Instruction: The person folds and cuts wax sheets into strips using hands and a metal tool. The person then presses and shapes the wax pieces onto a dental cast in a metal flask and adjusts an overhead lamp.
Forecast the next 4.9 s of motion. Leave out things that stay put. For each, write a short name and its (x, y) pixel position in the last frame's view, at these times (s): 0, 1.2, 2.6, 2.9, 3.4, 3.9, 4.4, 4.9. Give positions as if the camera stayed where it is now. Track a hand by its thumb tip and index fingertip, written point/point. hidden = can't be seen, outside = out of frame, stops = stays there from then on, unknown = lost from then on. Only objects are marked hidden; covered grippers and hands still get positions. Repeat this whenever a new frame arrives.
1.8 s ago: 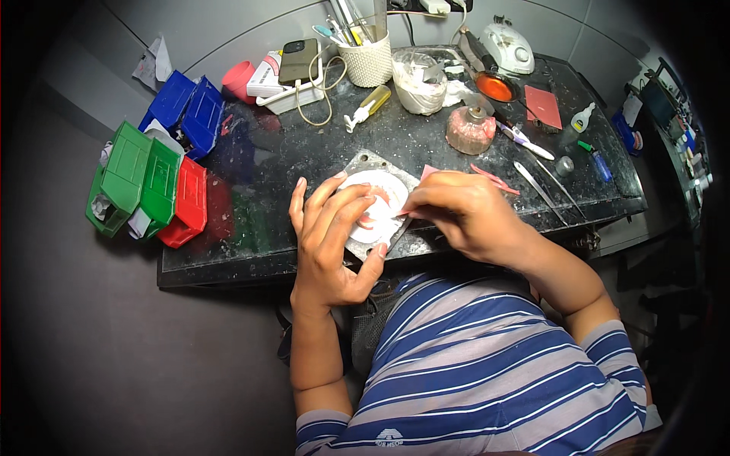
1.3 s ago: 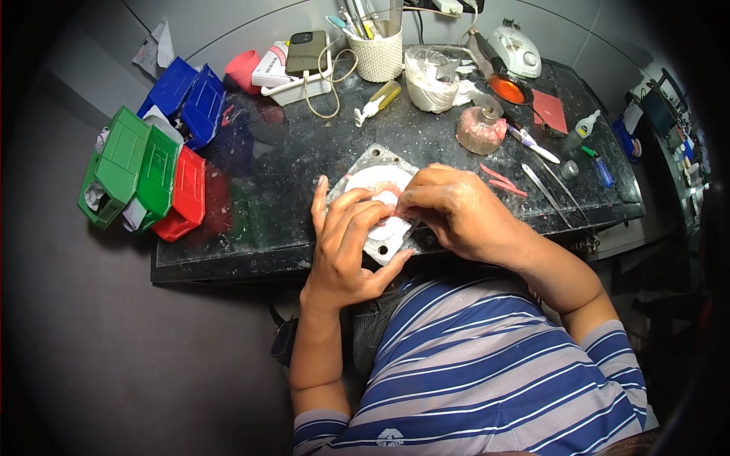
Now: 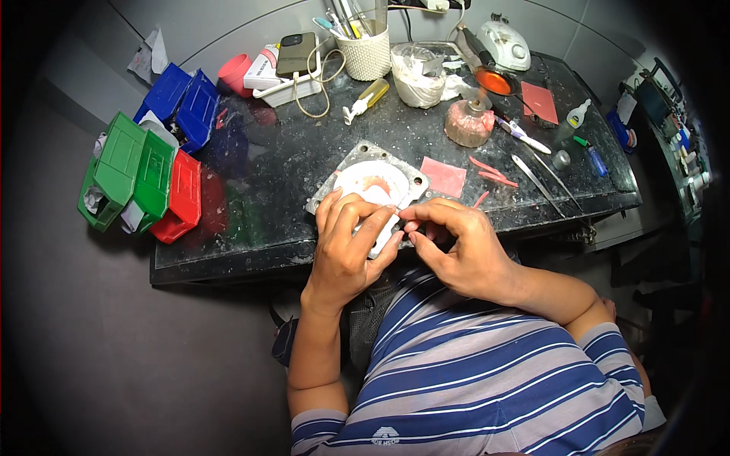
short pink wax strip: (396, 211) (384, 211) (399, 193) hidden hidden hidden hidden hidden
short pink wax strip: (480, 199) (480, 199) (443, 178) (402, 187) (395, 189) (396, 188) (397, 189) (403, 188)
left hand: (396, 237)/(392, 210) (398, 244)/(372, 190) (379, 218)/(336, 172) (359, 195)/(358, 173) (377, 217)/(380, 180) (380, 221)/(382, 180) (385, 223)/(386, 186) (384, 225)/(395, 184)
right hand: (412, 234)/(403, 216) (419, 251)/(397, 214) (453, 184)/(451, 174) (416, 191)/(417, 184) (411, 204)/(410, 194) (411, 210)/(412, 203) (416, 203)/(411, 193) (426, 203)/(410, 189)

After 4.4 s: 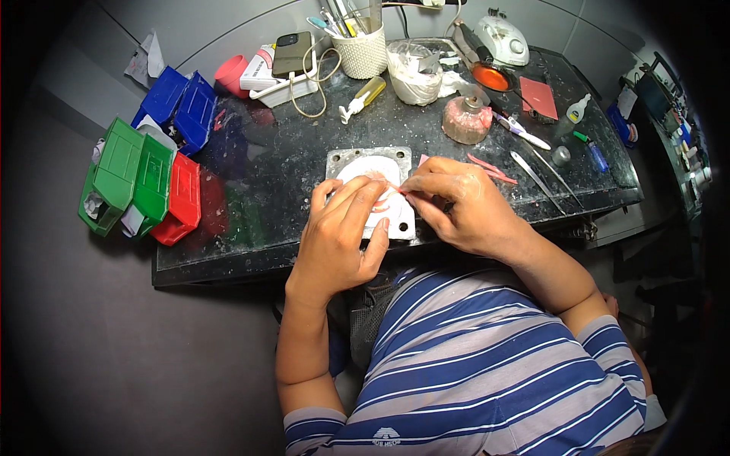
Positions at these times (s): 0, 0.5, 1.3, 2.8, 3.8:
left hand: (383, 222)/(383, 185) (382, 224)/(392, 182) (381, 224)/(394, 189) stops
right hand: (414, 201)/(409, 192) (424, 201)/(408, 187) (423, 202)/(409, 186) (424, 199)/(415, 181) (420, 224)/(410, 192)

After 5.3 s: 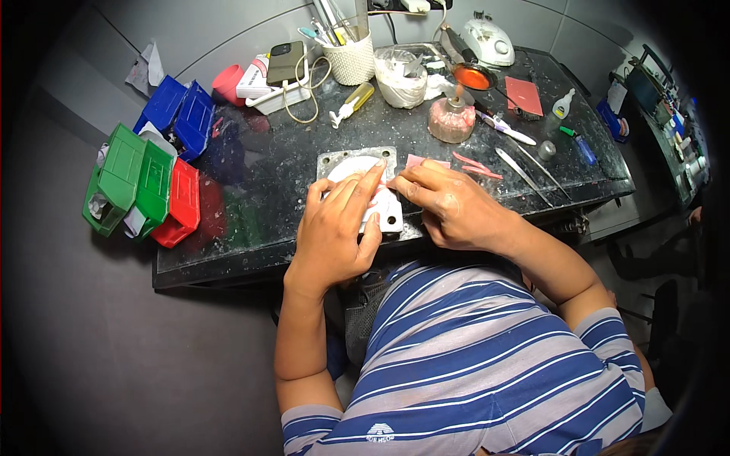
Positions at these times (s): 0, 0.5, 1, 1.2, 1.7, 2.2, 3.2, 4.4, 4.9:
metal flask with dental cast: (358, 192) (359, 195) (353, 191) (351, 192) (350, 195) (352, 192) (342, 196) (366, 175) (367, 169)
short pink wax strip: (384, 185) (382, 193) (354, 218) (352, 220) (352, 219) (347, 222) (340, 228) (378, 204) (379, 198)
left hand: (370, 221)/(380, 164) (351, 212)/(355, 183) (310, 195)/(306, 183) (344, 227)/(335, 199) (349, 230)/(342, 207) (348, 231)/(341, 208) (311, 185)/(312, 179) (316, 181)/(331, 155) (318, 176)/(328, 155)
right hand: (427, 211)/(390, 184) (435, 185)/(449, 179) (414, 218)/(398, 189) (410, 227)/(386, 198) (388, 235)/(356, 200) (393, 235)/(366, 201) (526, 164)/(529, 159) (319, 14)/(320, 17) (330, 23)/(333, 23)

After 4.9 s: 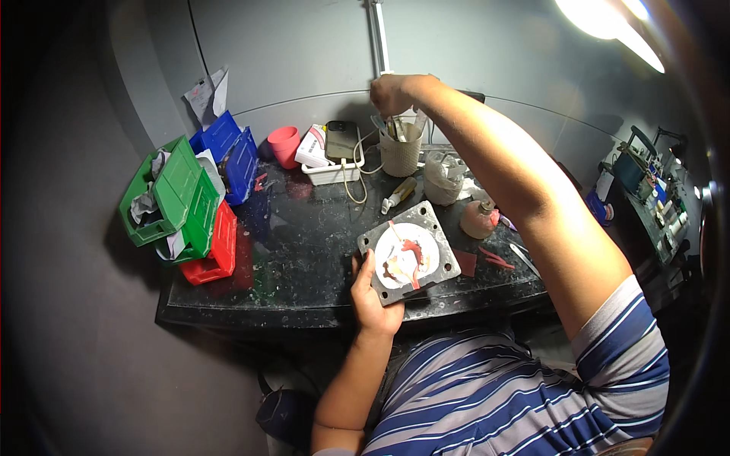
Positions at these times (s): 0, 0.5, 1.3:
metal flask with dental cast: (408, 253) (407, 253) (388, 248)
short pink wax strip: (415, 279) (414, 279) (401, 271)
left hand: (365, 252)/(375, 235) (363, 252)/(371, 235) (350, 252)/(363, 229)
right hand: (386, 112)/(387, 112) (389, 110)/(383, 106) (583, 235)/(579, 230)

